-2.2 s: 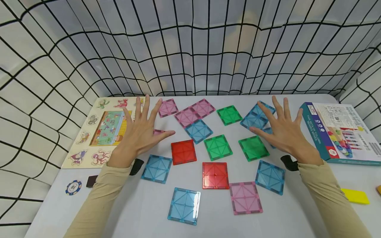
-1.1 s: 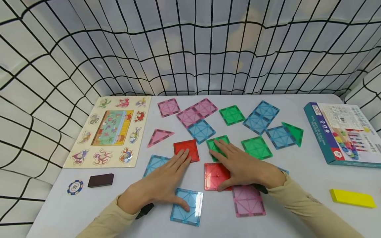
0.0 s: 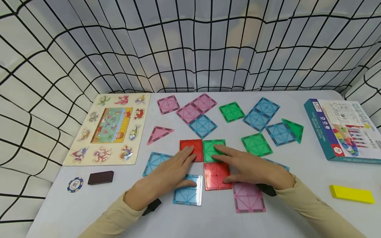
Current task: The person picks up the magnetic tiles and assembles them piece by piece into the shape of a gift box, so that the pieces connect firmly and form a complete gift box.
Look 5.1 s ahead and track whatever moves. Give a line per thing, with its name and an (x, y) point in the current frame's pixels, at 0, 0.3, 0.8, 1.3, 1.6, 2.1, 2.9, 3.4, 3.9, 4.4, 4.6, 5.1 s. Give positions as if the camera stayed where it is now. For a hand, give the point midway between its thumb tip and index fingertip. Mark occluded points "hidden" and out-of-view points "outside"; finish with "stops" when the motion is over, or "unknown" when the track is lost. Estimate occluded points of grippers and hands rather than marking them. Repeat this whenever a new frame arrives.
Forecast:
blue square magnetic tile: (188, 190) (188, 190) (194, 175) (201, 179) (201, 179) (201, 179) (201, 179) (201, 179) (201, 179) (198, 180) (193, 180) (195, 183)
green square magnetic tile: (257, 145) (257, 145) (257, 145) (257, 145) (257, 147) (241, 150) (241, 150) (241, 150) (241, 150) (239, 152) stops
pink square magnetic tile: (249, 198) (249, 198) (249, 198) (249, 198) (249, 198) (249, 198) (244, 175) (244, 175) (244, 175) (241, 177) stops
blue square magnetic tile: (277, 165) (277, 165) (277, 165) (277, 165) (277, 165) (277, 165) (277, 172) (276, 175) (273, 161) (264, 155) stops
blue square magnetic tile: (156, 163) (156, 163) (156, 163) (156, 163) (156, 163) (156, 163) (156, 163) (156, 163) (156, 163) (156, 163) (156, 163) (161, 174)
left hand: (189, 169) (190, 176) (191, 173) (194, 171) (207, 170) (207, 171) unknown
right hand: (210, 168) (207, 176) (209, 174) (235, 153) (246, 152) (230, 155) (233, 171) (262, 173) (262, 162) (254, 153) (258, 151) (263, 150)

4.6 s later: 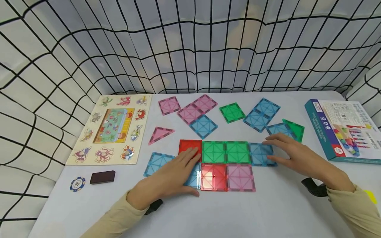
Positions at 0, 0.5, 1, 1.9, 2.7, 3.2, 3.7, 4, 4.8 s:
blue square magnetic tile: (158, 164) (161, 173) (160, 176) (249, 168) (270, 180) (267, 177) (264, 178) stops
left hand: (192, 173) (162, 176) (159, 175) (206, 174) unknown
right hand: (258, 151) (263, 150) (228, 169) (247, 158) (267, 171) (264, 165) (262, 132) (219, 128) (199, 136)

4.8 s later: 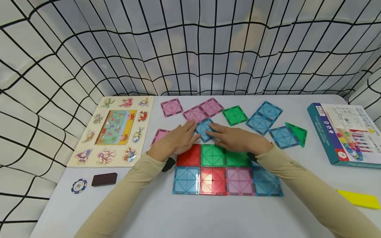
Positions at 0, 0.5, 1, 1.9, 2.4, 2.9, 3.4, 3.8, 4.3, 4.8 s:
green square magnetic tile: (235, 115) (235, 115) (235, 115) (232, 132) stops
blue square magnetic tile: (260, 123) (260, 123) (260, 123) (260, 123) (260, 123) (259, 123) (258, 125) (257, 126) (260, 122) (243, 136)
blue square magnetic tile: (270, 111) (270, 111) (270, 111) (270, 111) (270, 111) (269, 111) (272, 111) (273, 112) (276, 108) (262, 115)
left hand: (191, 130) (191, 126) (204, 141) unknown
right hand: (202, 138) (203, 145) (210, 139) (224, 137) (245, 127) (257, 113) (264, 109) (265, 105) (266, 101) (256, 108)

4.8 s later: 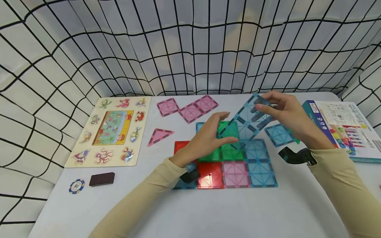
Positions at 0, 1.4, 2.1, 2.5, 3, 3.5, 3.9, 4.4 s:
blue square magnetic tile: (237, 133) (212, 204) (213, 206) (213, 201) (208, 201) stops
blue square magnetic tile: (255, 112) (251, 198) (245, 201) (242, 197) (236, 201) stops
left hand: (225, 129) (205, 199) (208, 211) (211, 204) (200, 185) (187, 173) (181, 165) (160, 142)
right hand: (250, 106) (235, 195) (228, 206) (225, 200) (246, 166) (245, 164) (236, 166) (210, 199)

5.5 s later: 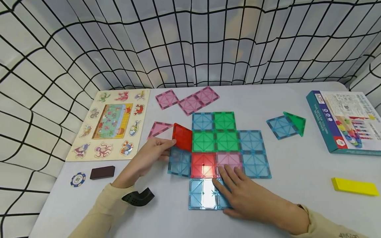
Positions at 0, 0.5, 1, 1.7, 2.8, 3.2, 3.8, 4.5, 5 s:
red square magnetic tile: (182, 138) (183, 137) (187, 135) (189, 132) stops
blue square magnetic tile: (180, 162) (180, 164) (183, 160) (184, 161) (187, 158) stops
blue square magnetic tile: (203, 194) (201, 191) (202, 175) stops
blue square magnetic tile: (223, 198) (224, 188) (224, 174) (218, 175) (233, 176) stops
left hand: (170, 144) (173, 143) (180, 140) (184, 140) (183, 134) (180, 120) (181, 124) (212, 165) (182, 132)
right hand: (209, 196) (213, 200) (214, 173) (208, 177) (249, 136) (251, 137) (252, 138) (266, 131) (265, 133)

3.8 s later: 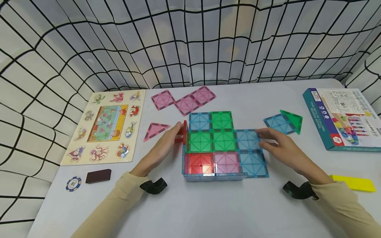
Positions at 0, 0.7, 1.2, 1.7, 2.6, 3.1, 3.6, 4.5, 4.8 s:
red square magnetic tile: (185, 133) (185, 134) (185, 132) (184, 132) (184, 133) (184, 133) (184, 137) (183, 112) (178, 118)
blue square magnetic tile: (248, 139) (248, 139) (248, 139) (248, 138) (238, 133) stops
blue square magnetic tile: (254, 164) (254, 164) (254, 164) (251, 163) (243, 158) stops
left hand: (177, 125) (209, 166) (179, 133) (180, 134) (178, 135) (179, 140) (180, 143) (171, 124) (166, 119)
right hand: (249, 137) (263, 130) (262, 132) (266, 129) (233, 140) (217, 127) (175, 143) (183, 106) (184, 105)

